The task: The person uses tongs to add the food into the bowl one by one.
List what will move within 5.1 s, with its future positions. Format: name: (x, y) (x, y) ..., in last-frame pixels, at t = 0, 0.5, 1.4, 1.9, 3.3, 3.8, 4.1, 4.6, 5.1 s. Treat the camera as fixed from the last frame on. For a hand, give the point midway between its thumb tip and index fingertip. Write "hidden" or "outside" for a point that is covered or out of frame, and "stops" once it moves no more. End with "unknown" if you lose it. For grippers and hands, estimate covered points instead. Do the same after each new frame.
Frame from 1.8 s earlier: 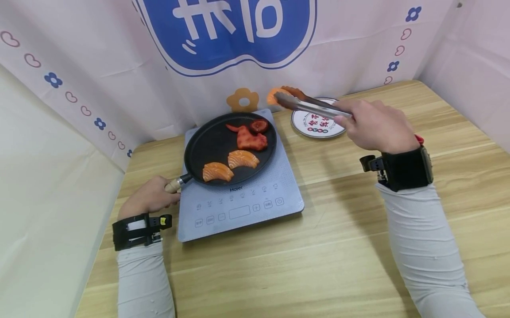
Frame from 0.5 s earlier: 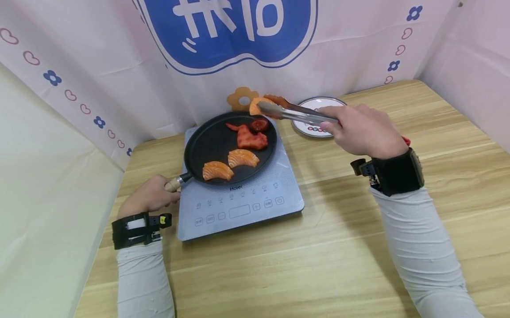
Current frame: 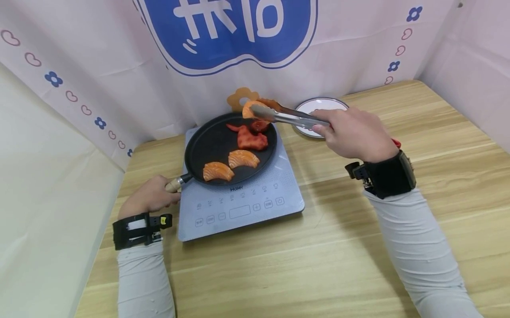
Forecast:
metal tongs: (290, 116) (282, 118) (268, 125) (260, 125) (246, 137) (245, 142) stops
orange salmon slice: (253, 109) (245, 110) (233, 116) (227, 117) (216, 133) (216, 138) stops
right hand: (302, 124) (297, 126) (284, 131) (277, 134) (259, 141) (256, 146) stops

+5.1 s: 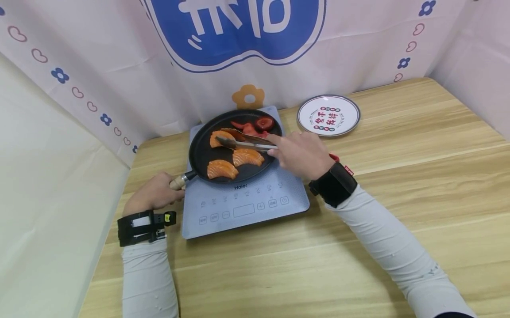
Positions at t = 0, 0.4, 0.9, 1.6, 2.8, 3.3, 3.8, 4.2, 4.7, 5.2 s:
metal tongs: (249, 142) (249, 142) (249, 141) (249, 139) (252, 132) (254, 130) (255, 129) (259, 125) (265, 121) (272, 116)
right hand: (261, 146) (261, 146) (262, 145) (262, 144) (266, 139) (268, 136) (271, 133) (274, 132) (279, 130) (287, 125)

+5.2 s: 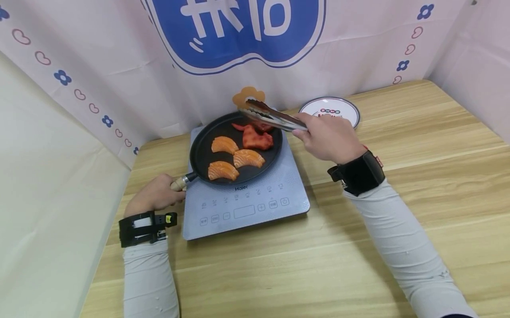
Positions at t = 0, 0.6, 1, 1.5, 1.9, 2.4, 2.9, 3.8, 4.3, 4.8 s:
metal tongs: (273, 117) (284, 113) (294, 109) (305, 107) (314, 106) (322, 108) (330, 110) (333, 114) stops
right hand: (287, 126) (297, 125) (304, 121) (313, 118) (322, 119) (327, 119) (336, 121) (340, 123) stops

